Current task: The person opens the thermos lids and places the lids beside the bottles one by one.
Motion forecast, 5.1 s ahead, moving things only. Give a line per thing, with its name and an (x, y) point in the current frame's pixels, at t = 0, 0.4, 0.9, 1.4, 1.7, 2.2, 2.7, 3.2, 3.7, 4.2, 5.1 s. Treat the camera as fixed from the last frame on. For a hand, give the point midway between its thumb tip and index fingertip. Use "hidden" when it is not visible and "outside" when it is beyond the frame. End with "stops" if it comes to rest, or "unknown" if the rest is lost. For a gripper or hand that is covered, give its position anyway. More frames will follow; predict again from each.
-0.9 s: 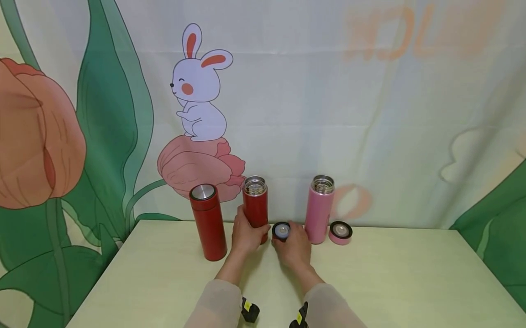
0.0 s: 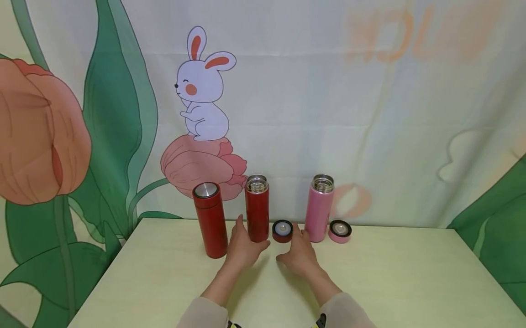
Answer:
red thermos bottle: (213, 227) (213, 227) (213, 227) (213, 227) (212, 228) (213, 228) (237, 234) (270, 242) (289, 253) (298, 270) (301, 285)
red thermos lid: (207, 194) (207, 194) (207, 194) (207, 194) (207, 194) (207, 195) (232, 197) (270, 205) (290, 216) (302, 234) (304, 250)
left hand: (249, 221) (245, 235) (210, 233) (208, 221) (214, 219) (215, 217) (238, 222) (268, 228) (286, 237) (295, 252) (301, 265)
right hand: (278, 231) (261, 234) (235, 236) (227, 231) (224, 230) (221, 230) (238, 228) (264, 234) (281, 244) (286, 263) (286, 276)

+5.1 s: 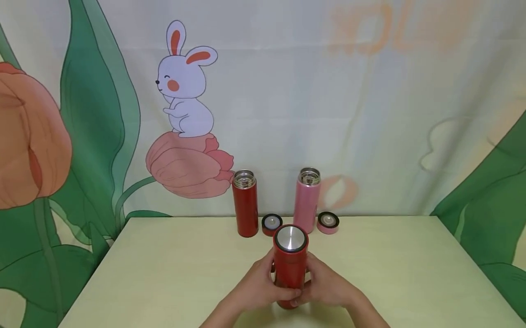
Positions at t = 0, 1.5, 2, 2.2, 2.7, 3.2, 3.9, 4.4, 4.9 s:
right hand: (275, 269) (277, 234) (278, 242) (278, 243) (275, 239) (275, 242) (273, 243) (267, 236) (276, 242)

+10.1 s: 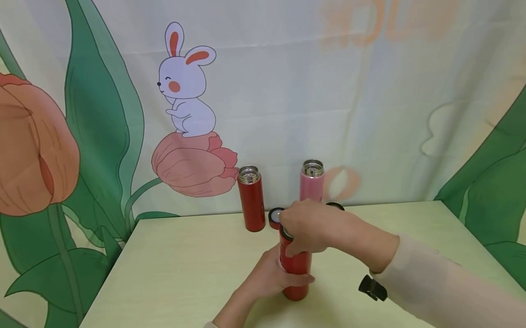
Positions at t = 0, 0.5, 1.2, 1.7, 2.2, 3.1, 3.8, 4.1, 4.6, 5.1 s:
right hand: (284, 237) (282, 235) (280, 233) (280, 235) (276, 229) (280, 234) (279, 233) (279, 232) (281, 234) (275, 235)

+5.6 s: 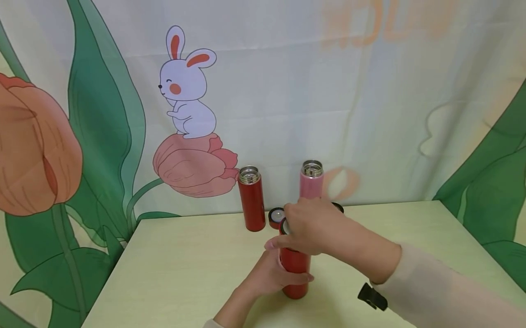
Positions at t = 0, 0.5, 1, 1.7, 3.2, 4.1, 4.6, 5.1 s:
red thermos lid: (287, 231) (285, 231) (287, 233) (290, 235) (285, 245) (287, 236) (289, 237) (290, 238)

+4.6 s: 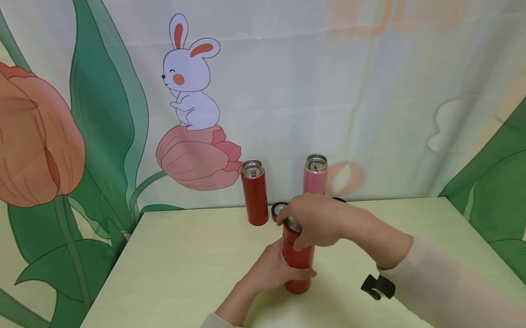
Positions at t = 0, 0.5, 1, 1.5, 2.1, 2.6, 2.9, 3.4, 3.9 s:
red thermos lid: (293, 229) (294, 230) (296, 230) (295, 228) (302, 219) (321, 210) (325, 216) (329, 228) (327, 245)
right hand: (279, 227) (284, 230) (288, 230) (285, 229) (288, 219) (300, 213) (306, 215) (310, 222) (310, 235)

